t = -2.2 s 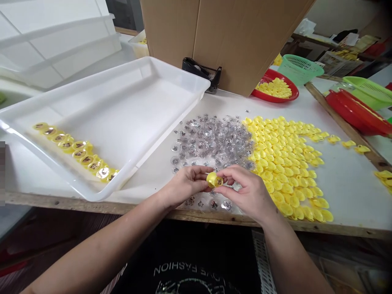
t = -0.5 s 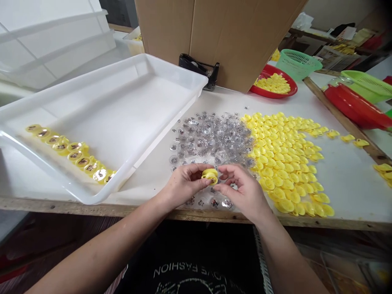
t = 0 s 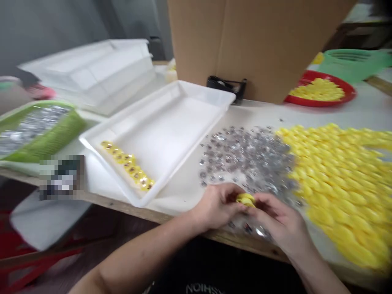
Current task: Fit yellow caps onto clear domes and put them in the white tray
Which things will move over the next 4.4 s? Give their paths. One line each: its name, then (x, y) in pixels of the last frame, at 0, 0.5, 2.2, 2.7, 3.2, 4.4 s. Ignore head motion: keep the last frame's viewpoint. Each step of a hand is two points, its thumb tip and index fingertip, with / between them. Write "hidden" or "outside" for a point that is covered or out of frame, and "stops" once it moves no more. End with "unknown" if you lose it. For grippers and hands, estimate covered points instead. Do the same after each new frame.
yellow plastic cap: (246, 199) (134, 134) hidden hidden hidden hidden
clear printed dome: (246, 204) (134, 132) hidden hidden hidden hidden
yellow plastic cap: hidden hidden (331, 222) (316, 221) (266, 174) (245, 196)
left hand: (252, 213)/(248, 203) (137, 135)/(137, 130) (317, 219)/(324, 217) (307, 218)/(316, 217) (268, 183)/(269, 172) (250, 206)/(249, 196)
right hand: (247, 206)/(246, 200) (248, 200)/(250, 183) unknown

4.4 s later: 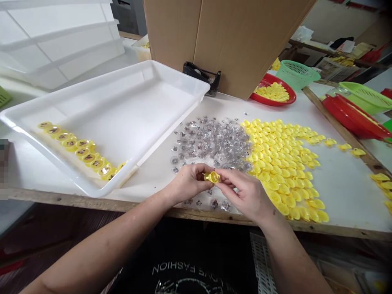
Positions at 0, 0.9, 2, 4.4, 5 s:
yellow plastic cap: (213, 177) (212, 177) (212, 174) (116, 161) (116, 161)
clear printed dome: (215, 177) (215, 178) (212, 179) (116, 160) (116, 160)
yellow plastic cap: hidden hidden hidden (291, 201) (281, 198)
right hand: (221, 184)/(214, 173) (217, 184)/(215, 174) (215, 182)/(216, 172) (217, 183)/(217, 178) (279, 199)/(278, 198)

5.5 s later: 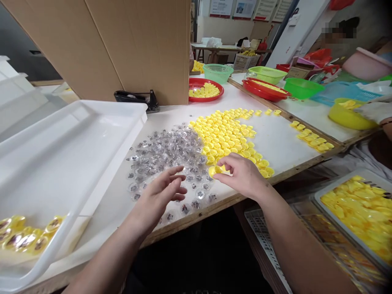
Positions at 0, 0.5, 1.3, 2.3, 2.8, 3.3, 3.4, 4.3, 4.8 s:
yellow plastic cap: (215, 171) (171, 176) (170, 183) (165, 182) (166, 182) (165, 182) (166, 183) (166, 184) (166, 186)
clear printed dome: hidden hidden hidden (198, 179) (184, 177) (170, 180) (172, 182) (174, 182) (174, 186)
left hand: (180, 182)/(184, 172) (167, 175)/(173, 170) (168, 182)/(174, 176) (164, 178)/(169, 172) (168, 179)/(173, 174) (170, 177)/(173, 175) (170, 177)/(172, 177) (169, 180)/(175, 179) (171, 179)/(175, 184)
right hand: (216, 175)/(218, 170) (234, 178)/(235, 184) (176, 178)/(176, 182) (202, 183)/(198, 181) (189, 179)/(184, 175) (172, 181)/(166, 178) (172, 185)/(165, 179) (177, 185)/(167, 179) (176, 189)/(166, 182)

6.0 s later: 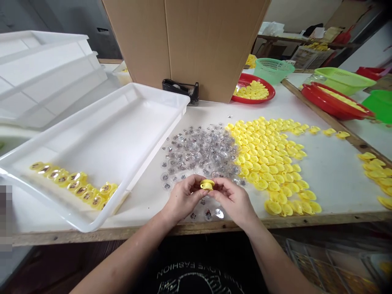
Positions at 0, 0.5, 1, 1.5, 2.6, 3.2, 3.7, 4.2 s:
yellow plastic cap: (207, 185) (153, 170) hidden hidden hidden hidden hidden hidden
clear printed dome: (207, 189) (152, 168) hidden hidden hidden hidden hidden hidden
yellow plastic cap: hidden hidden hidden hidden (264, 177) (209, 191) (212, 196) (216, 196)
clear printed dome: hidden hidden hidden hidden (231, 202) (213, 189) (216, 196) (220, 197)
left hand: (209, 192)/(206, 183) (154, 175)/(155, 168) (97, 184)/(103, 182) (161, 165)/(164, 161) (265, 182)/(267, 176) (213, 198)/(212, 189) (218, 205)/(213, 195) (219, 206)/(215, 191)
right hand: (210, 190)/(209, 184) (212, 192)/(210, 173) (245, 197)/(243, 186) (233, 203)/(227, 199) (234, 205)/(229, 205) (216, 192)/(211, 184) (219, 200)/(210, 193) (223, 201)/(212, 193)

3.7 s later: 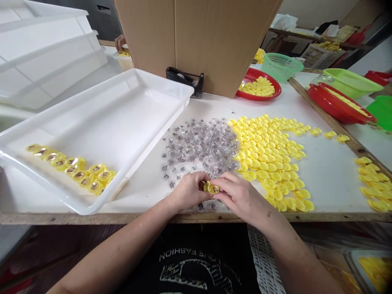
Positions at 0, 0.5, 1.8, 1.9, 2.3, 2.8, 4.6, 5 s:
left hand: (216, 197)/(212, 188) (218, 198)/(214, 184) (213, 189)/(217, 178) (213, 189)/(216, 177) (214, 184)/(212, 174) (212, 189)/(213, 183) (57, 161)/(81, 159) (81, 135)/(85, 129)

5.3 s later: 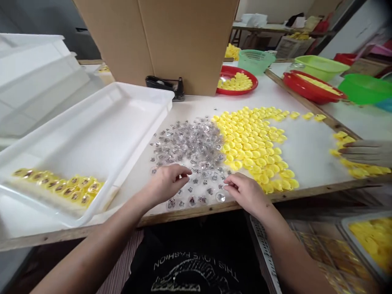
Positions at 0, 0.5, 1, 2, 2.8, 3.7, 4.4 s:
yellow plastic cap: hidden (239, 165) (244, 162) (195, 178) (189, 178) (187, 182) (186, 175)
clear printed dome: (225, 179) (223, 182) (220, 186) (202, 180) (195, 177) (195, 181) (192, 178)
left hand: (187, 178)/(192, 176) (221, 167)/(226, 166) (238, 164)/(242, 161) (193, 176)/(196, 174) (186, 169)/(195, 170) (189, 172)/(193, 175) (192, 177)/(198, 173)
right hand: (226, 185)/(225, 187) (209, 189)/(208, 192) (220, 187)/(220, 191) (205, 183)/(197, 170) (199, 182)/(193, 173) (195, 184)/(189, 176) (192, 179)/(189, 175)

